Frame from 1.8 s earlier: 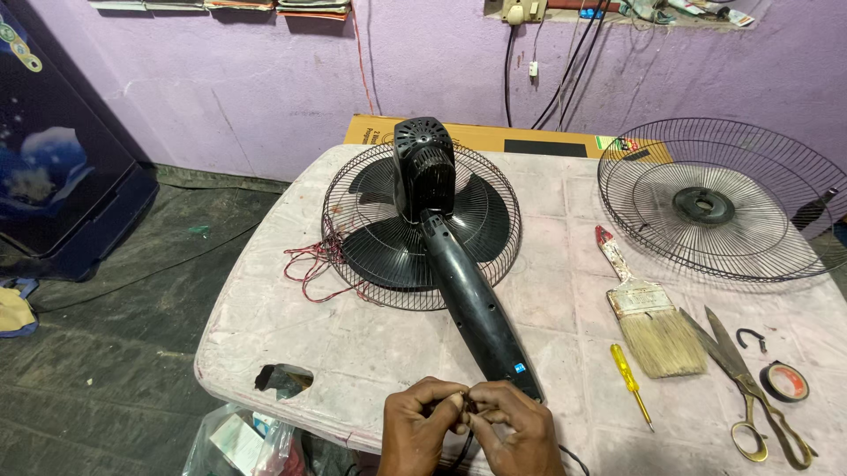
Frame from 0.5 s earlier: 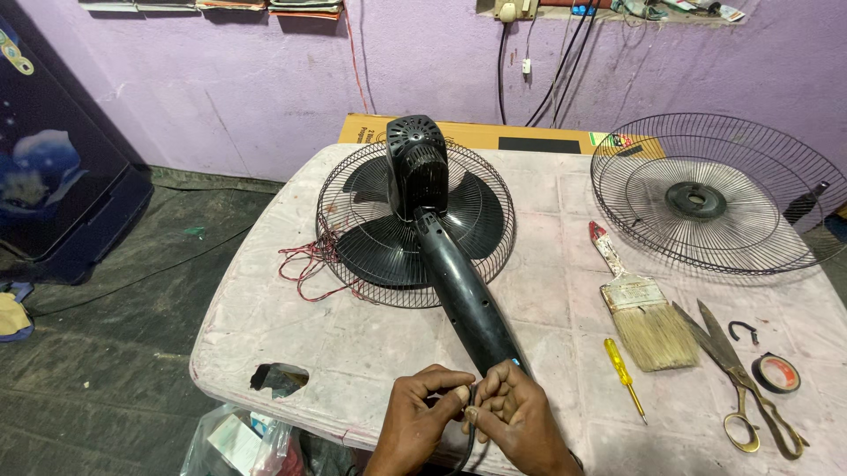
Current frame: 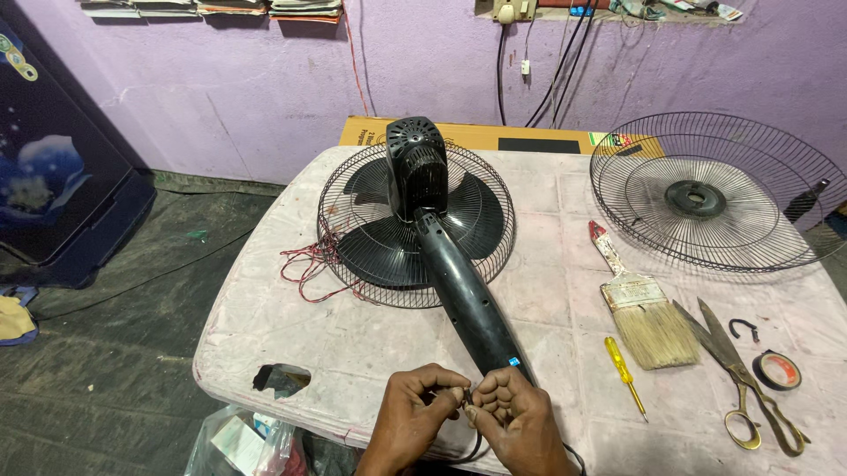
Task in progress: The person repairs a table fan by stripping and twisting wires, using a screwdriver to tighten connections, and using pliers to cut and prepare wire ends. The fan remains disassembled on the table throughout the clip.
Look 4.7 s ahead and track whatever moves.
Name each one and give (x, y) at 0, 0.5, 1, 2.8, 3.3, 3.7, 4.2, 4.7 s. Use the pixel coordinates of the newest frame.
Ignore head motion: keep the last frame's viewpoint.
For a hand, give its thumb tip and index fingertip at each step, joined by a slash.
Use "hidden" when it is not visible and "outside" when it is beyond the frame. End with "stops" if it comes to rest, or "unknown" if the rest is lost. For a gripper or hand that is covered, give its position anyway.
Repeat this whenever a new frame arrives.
black power cord: (474, 426) (467, 419) (466, 394) hidden hidden (558, 360) (533, 349) (546, 330)
left hand: (461, 393)/(468, 387) (461, 381)/(466, 390) (443, 350)/(453, 358) unknown
right hand: (470, 408)/(479, 392) (468, 425)/(473, 402) (477, 428)/(473, 421) unknown

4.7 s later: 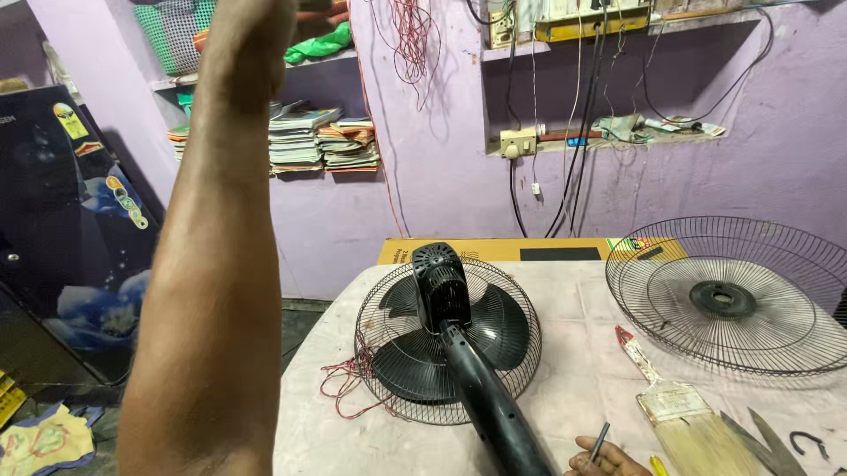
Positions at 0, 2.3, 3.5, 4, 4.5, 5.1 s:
black power cord: (597, 447) (548, 448) outside outside outside outside
right hand: (576, 456)/(577, 440) outside/(540, 470) outside outside outside outside

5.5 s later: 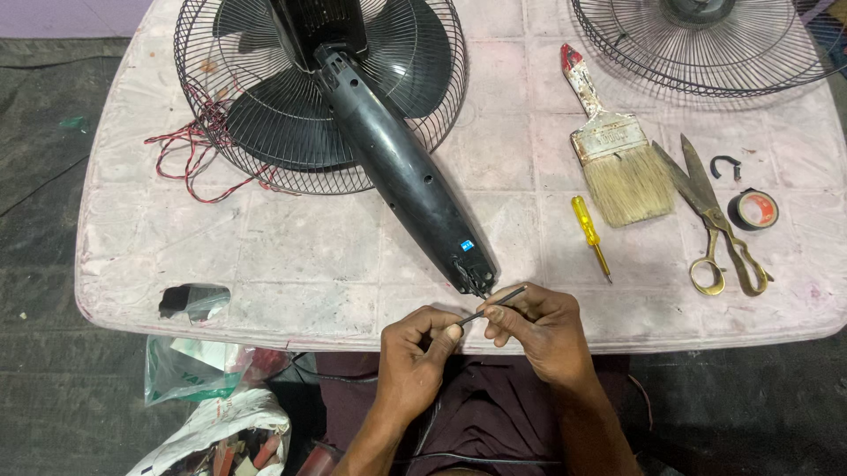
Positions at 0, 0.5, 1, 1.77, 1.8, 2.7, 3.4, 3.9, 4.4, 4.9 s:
black power cord: (474, 315) (472, 316) (481, 324) (464, 296) (465, 295) (459, 252) (445, 247) (442, 249) (463, 244) (467, 244)
yellow screwdriver: (590, 234) (590, 234) (590, 234) (590, 234) (590, 234) (579, 217) (569, 247) (510, 259) (525, 274) (506, 273)
left hand: (458, 328)/(464, 327) (465, 334)/(467, 323) (466, 334)/(471, 332) (461, 308)/(463, 297) (460, 307)/(462, 296) (453, 267)/(460, 254) (444, 255)/(445, 240) (443, 260)/(442, 241) (456, 269)/(468, 241) (461, 260)/(470, 239)
right hand: (488, 310)/(484, 304) (497, 309)/(488, 306) (492, 321)/(489, 321) (482, 288)/(472, 284) (482, 287)/(471, 283) (560, 228)/(582, 202) (557, 246)/(576, 209) (491, 268)/(542, 241) (501, 276)/(543, 264) (495, 280)/(500, 272)

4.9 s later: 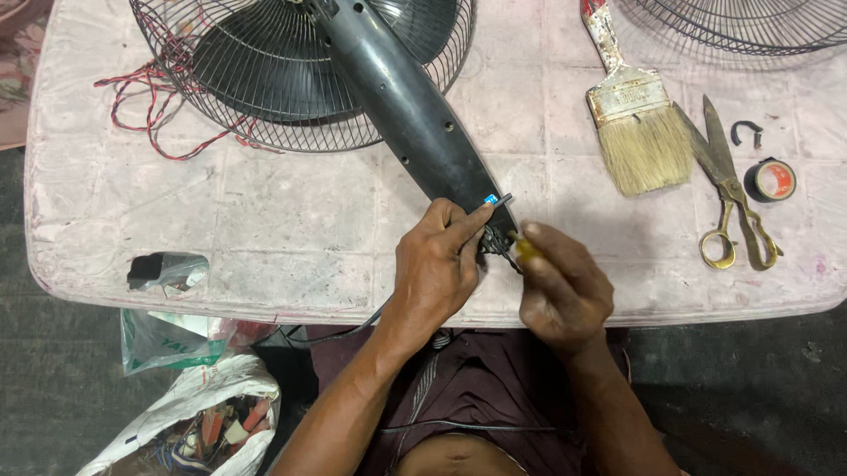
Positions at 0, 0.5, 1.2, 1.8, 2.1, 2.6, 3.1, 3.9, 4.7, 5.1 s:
yellow screwdriver: (524, 247) (536, 239) (536, 266) (524, 255) (521, 261) (536, 265) (538, 261) hidden (498, 291) (477, 289)
right hand: (517, 256)/(531, 249) (524, 252)/(548, 222) (515, 279)/(541, 267) (525, 266)/(529, 253) (508, 275)/(520, 266) (523, 263)/(550, 241) (526, 275)/(543, 244) (511, 276)/(512, 267) (505, 295)/(516, 288) (493, 294)/(480, 287)

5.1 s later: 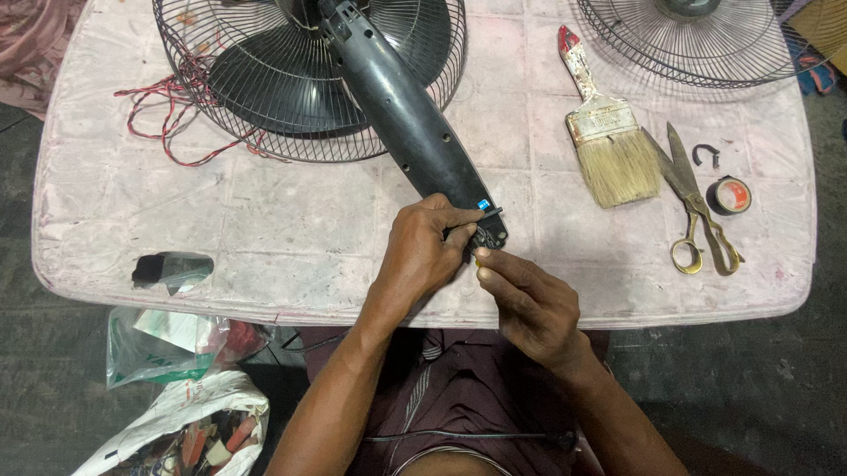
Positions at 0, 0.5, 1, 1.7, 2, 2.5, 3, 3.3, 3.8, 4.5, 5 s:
yellow screwdriver: (479, 268) (481, 271) (482, 261) (463, 280) (465, 254) (469, 252) (473, 251) (474, 249) (600, 243) (463, 378) (593, 230)
right hand: (490, 283)/(480, 269) (473, 289)/(481, 269) (497, 278)/(492, 258) (454, 311)/(450, 310) (476, 292)/(461, 278) (478, 286)/(457, 274) (474, 285)/(460, 278) (475, 303)/(466, 284) (627, 210)/(622, 190) (486, 376)/(440, 339) (573, 240)/(592, 218)

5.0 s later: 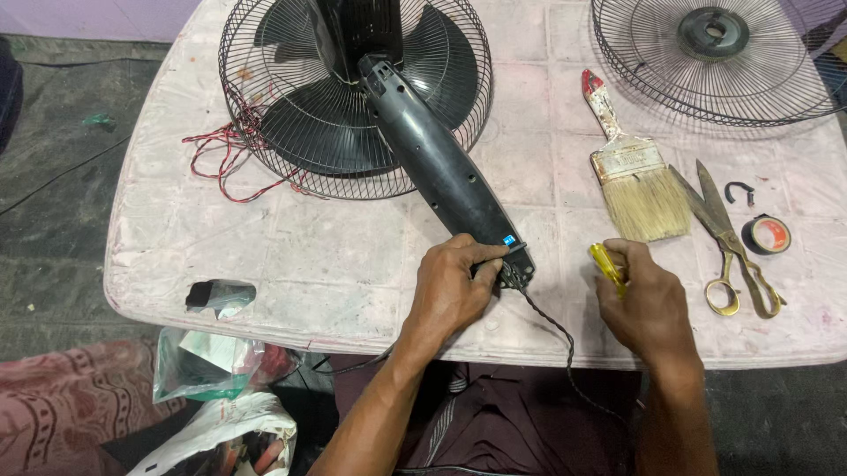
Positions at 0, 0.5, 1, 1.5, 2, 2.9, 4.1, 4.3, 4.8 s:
black power cord: (498, 257) (445, 385) (497, 422) (496, 422) (491, 424) (361, 355) (446, 257) (464, 256) (454, 264)
yellow screwdriver: (610, 270) (608, 242) (611, 247) (615, 252) (615, 252) (611, 267) stops
pliers with yellow and red handles: hidden hidden hidden hidden hidden (187, 201) (491, 253) (534, 254) (539, 252)
left hand: (498, 262)/(504, 248) (566, 354)/(583, 337) (631, 436)/(640, 414) (633, 436)/(635, 418) (626, 436)/(630, 415) (370, 370)/(361, 362) (456, 268)/(460, 259) (474, 269)/(472, 263) (465, 272)/(461, 259)
right hand: (592, 278)/(611, 256) (593, 242)/(614, 227) (625, 261)/(641, 252) (629, 271)/(638, 265) (620, 280)/(628, 275) (243, 239)/(261, 215) (481, 266)/(475, 214) (520, 263)/(467, 234) (536, 273)/(490, 243)

